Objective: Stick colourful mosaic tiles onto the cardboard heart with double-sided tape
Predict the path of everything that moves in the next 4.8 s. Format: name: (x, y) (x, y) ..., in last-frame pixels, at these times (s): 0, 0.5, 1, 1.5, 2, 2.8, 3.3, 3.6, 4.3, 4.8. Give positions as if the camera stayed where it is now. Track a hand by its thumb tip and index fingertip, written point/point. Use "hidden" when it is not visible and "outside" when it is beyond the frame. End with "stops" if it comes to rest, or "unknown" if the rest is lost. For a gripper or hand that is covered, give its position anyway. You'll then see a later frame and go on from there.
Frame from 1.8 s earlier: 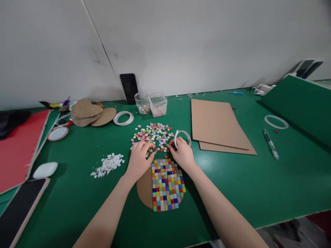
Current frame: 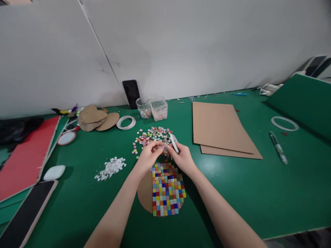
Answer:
white double-sided tape roll: (174, 143) (171, 146) (171, 148) (172, 150) (175, 150) (179, 145) (180, 143) (187, 144) (188, 146) (185, 145)
left hand: (162, 147)/(165, 146) (162, 146)/(165, 154) (169, 150)/(163, 159) (170, 153)/(164, 160) (170, 155)/(165, 161) (156, 144)/(153, 153) (157, 146)/(148, 154) (156, 148)/(147, 154) (157, 145)/(154, 144) (158, 145)/(156, 142)
right hand: (167, 146)/(168, 152) (165, 151)/(166, 157) (166, 152)/(167, 159) (166, 154)/(168, 163) (165, 156)/(169, 163) (171, 144)/(172, 147) (176, 141)/(174, 146) (189, 135)/(185, 142) (169, 154)/(168, 146) (168, 154)/(168, 151)

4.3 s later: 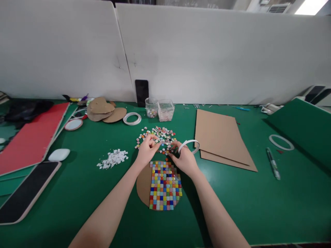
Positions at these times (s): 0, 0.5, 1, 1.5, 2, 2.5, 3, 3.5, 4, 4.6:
white double-sided tape roll: (189, 147) (186, 147) (189, 146) (185, 147) (183, 148) (184, 149) (186, 148) (178, 148) (174, 151) (174, 150)
small piece of white-backed tape: (161, 142) (161, 141) (162, 141) (162, 142) (163, 142) (165, 149) (165, 149) (167, 149) (165, 150) hidden
left hand: (161, 142)/(157, 142) (161, 143)/(160, 140) (161, 143)/(162, 140) (163, 145)/(164, 143) (163, 146)/(164, 143) (165, 151)/(166, 149) (165, 152)/(167, 151) (164, 151)/(165, 158) stops
right hand: (170, 153)/(170, 145) (169, 153)/(169, 150) (173, 146)/(173, 148) (167, 153)/(176, 158) (173, 150)/(175, 155) (171, 152)/(174, 155) (176, 148)/(175, 156) (170, 148)/(172, 158) (166, 151)/(170, 162) (169, 149)/(169, 162)

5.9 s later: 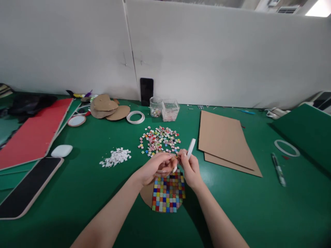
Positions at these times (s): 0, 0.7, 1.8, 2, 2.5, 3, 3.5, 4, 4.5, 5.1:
white double-sided tape roll: (190, 151) (190, 153) (189, 153) (188, 153) (187, 151) (187, 152) (185, 151) (183, 152) (180, 153) (179, 154)
small piece of white-backed tape: hidden hidden hidden hidden hidden hidden hidden (156, 146) (126, 148) hidden
left hand: (173, 154)/(175, 169) (172, 158)/(173, 168) (173, 161)/(171, 168) (173, 160)/(173, 169) (173, 158)/(174, 169) (174, 158)/(173, 169) (172, 160)/(172, 169) (156, 145)/(159, 153) (124, 148)/(126, 150) (117, 149)/(122, 147)
right hand: (182, 154)/(180, 164) (178, 157)/(178, 168) (176, 157)/(176, 169) (179, 155)/(178, 167) (179, 153)/(176, 167) (178, 153)/(177, 167) (178, 152)/(178, 165) (179, 149)/(178, 163) (175, 151)/(176, 165) (173, 153)/(175, 166)

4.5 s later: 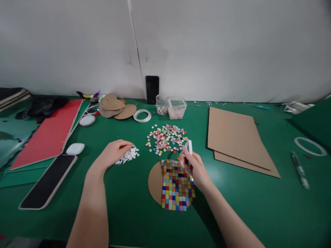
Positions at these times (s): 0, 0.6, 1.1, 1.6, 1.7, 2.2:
left hand: (132, 146)/(134, 147) (125, 147)/(130, 145) (125, 147)/(129, 143) (127, 145)/(127, 142) (126, 144)/(127, 143) (120, 141)/(126, 140)

